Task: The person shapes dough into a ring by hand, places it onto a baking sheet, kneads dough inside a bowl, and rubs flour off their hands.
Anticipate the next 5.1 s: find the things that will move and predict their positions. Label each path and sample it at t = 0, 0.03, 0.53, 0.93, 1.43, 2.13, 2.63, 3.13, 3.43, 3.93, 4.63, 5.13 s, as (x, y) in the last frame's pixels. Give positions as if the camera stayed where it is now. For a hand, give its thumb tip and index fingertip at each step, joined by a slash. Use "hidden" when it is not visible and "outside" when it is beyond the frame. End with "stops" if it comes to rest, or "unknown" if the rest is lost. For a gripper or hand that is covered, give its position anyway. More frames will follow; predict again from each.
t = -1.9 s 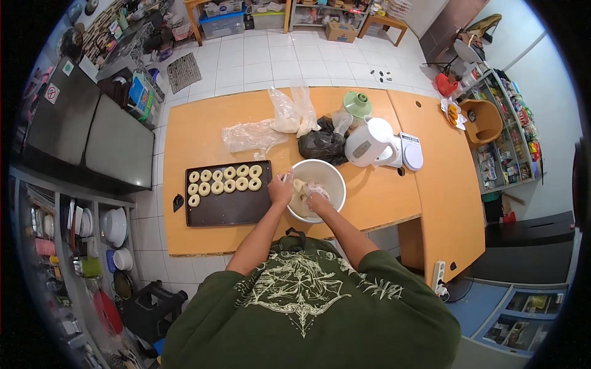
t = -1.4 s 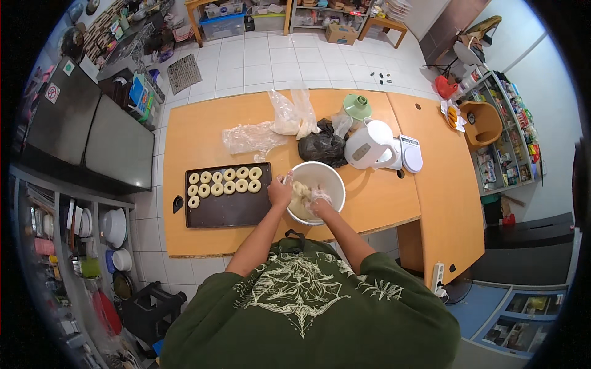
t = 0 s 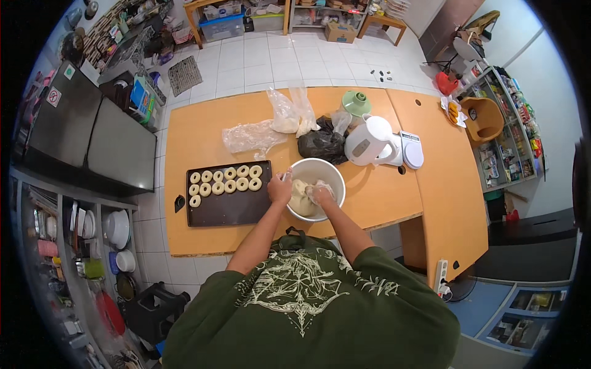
right hand: (309, 188)/(317, 187) (309, 188)/(316, 187) (309, 190)/(315, 187) (311, 191)/(312, 187) (306, 193)/(308, 191) (308, 199)/(308, 195) (307, 198)/(309, 195) (307, 198)/(313, 196) (308, 202)/(312, 203) (311, 199)/(312, 198) (307, 204)/(312, 206) (310, 207)/(314, 204)

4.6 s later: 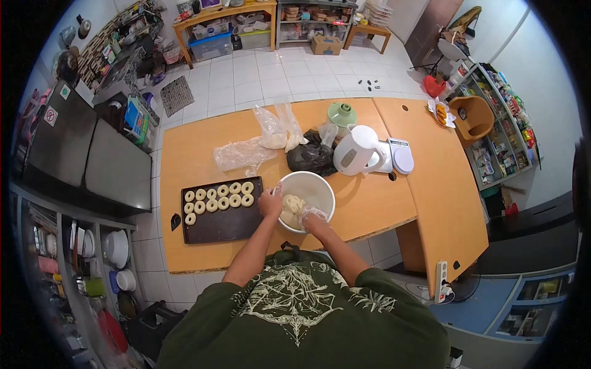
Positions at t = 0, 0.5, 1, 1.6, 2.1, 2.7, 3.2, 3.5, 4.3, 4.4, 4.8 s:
small piece of dough: hidden hidden hidden (311, 223) (321, 177) (303, 181) hidden hidden hidden hidden hidden
left hand: (281, 184)/(276, 192) (281, 185)/(276, 192) (281, 185)/(277, 192) (282, 185)/(277, 193) (281, 185)/(277, 194) (288, 174)/(302, 179) (286, 179)/(311, 173) (286, 185)/(313, 181) (286, 191)/(322, 194) (290, 194)/(323, 196) (290, 195)/(328, 199)
right hand: (298, 217)/(303, 219) (301, 220)/(305, 217) (304, 216)/(312, 216) (306, 217)/(313, 214) (318, 181)/(317, 182) (304, 171)/(303, 175) (293, 197)/(301, 179) (294, 195)/(306, 171) (294, 225)/(296, 198) stops

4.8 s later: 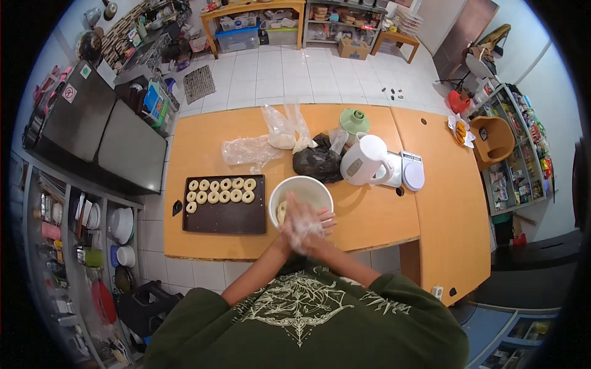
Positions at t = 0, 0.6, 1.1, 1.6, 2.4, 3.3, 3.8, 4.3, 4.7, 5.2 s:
left hand: (286, 198)/(326, 207) (292, 196)/(329, 202) (290, 196)/(319, 200) (285, 191)/(324, 197) (288, 189)/(327, 190) (287, 190)/(330, 196) (283, 186)/(326, 191) (281, 196)/(328, 195) (287, 192)/(331, 196) (273, 186)/(315, 181)
right hand: (291, 226)/(297, 201) (291, 227)/(296, 203) (294, 215)/(301, 190) (304, 210)/(317, 189) (296, 211)/(300, 191) (297, 211)/(299, 191) (293, 213)/(296, 194) (297, 210)/(303, 186) (280, 224)/(284, 198) (286, 225)/(287, 199)

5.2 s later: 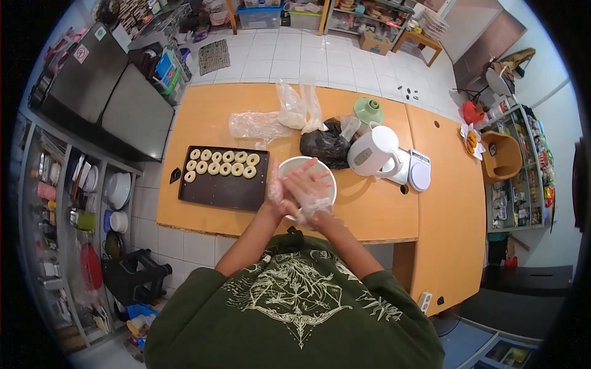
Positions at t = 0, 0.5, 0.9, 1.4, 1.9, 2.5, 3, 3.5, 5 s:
left hand: (273, 163)/(317, 163) (281, 164)/(321, 160) (282, 170)/(329, 173) (278, 160)/(321, 166) (284, 159)/(325, 158) (281, 168)/(324, 169) (281, 162)/(318, 160) (284, 165)/(316, 167) (288, 169)/(327, 173)
right hand: (283, 205)/(286, 178) (285, 190)/(289, 164) (280, 202)/(287, 173) (288, 192)/(297, 166) (286, 184)/(296, 155) (284, 181)/(295, 154) (277, 194)/(291, 172) (290, 178)/(301, 157) (295, 186)/(300, 160)

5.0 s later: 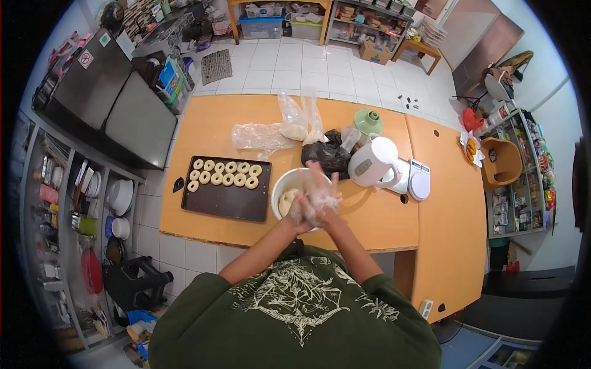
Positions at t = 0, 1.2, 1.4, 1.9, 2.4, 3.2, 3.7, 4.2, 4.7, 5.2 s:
left hand: (291, 180)/(329, 184) (282, 177)/(317, 177) (280, 176)/(321, 176) (279, 174)/(321, 179) (280, 184)/(322, 184) (286, 177)/(328, 177) (281, 173)/(324, 176) (286, 176)/(323, 182) (294, 180)/(334, 187) (287, 170)/(325, 171)
right hand: (298, 197)/(303, 171) (297, 200)/(315, 174) (284, 214)/(295, 182) (290, 212)/(299, 184) (286, 211)/(292, 186) (289, 209)/(294, 182) (288, 213)/(290, 188) (297, 202)/(301, 176) (289, 205)/(299, 184) (298, 194)/(304, 175)

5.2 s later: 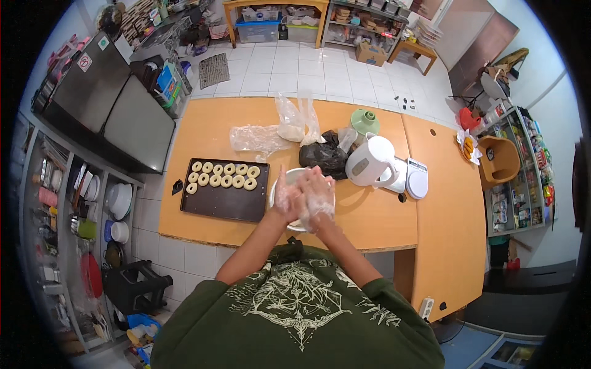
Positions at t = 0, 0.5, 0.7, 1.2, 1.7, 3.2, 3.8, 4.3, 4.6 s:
left hand: (283, 170)/(322, 170) (286, 180)/(329, 184) (279, 173)/(318, 178) (288, 180)/(330, 186) (286, 178)/(325, 175) (283, 172)/(321, 172) (285, 173)/(323, 178) (274, 173)/(315, 179) (276, 177)/(316, 179)
right hand: (296, 194)/(301, 175) (288, 204)/(290, 182) (293, 205)/(298, 182) (293, 199)/(305, 173) (294, 202)/(298, 177) (290, 201)/(298, 172) (282, 218)/(284, 187) (291, 204)/(298, 181) (280, 221)/(278, 194)

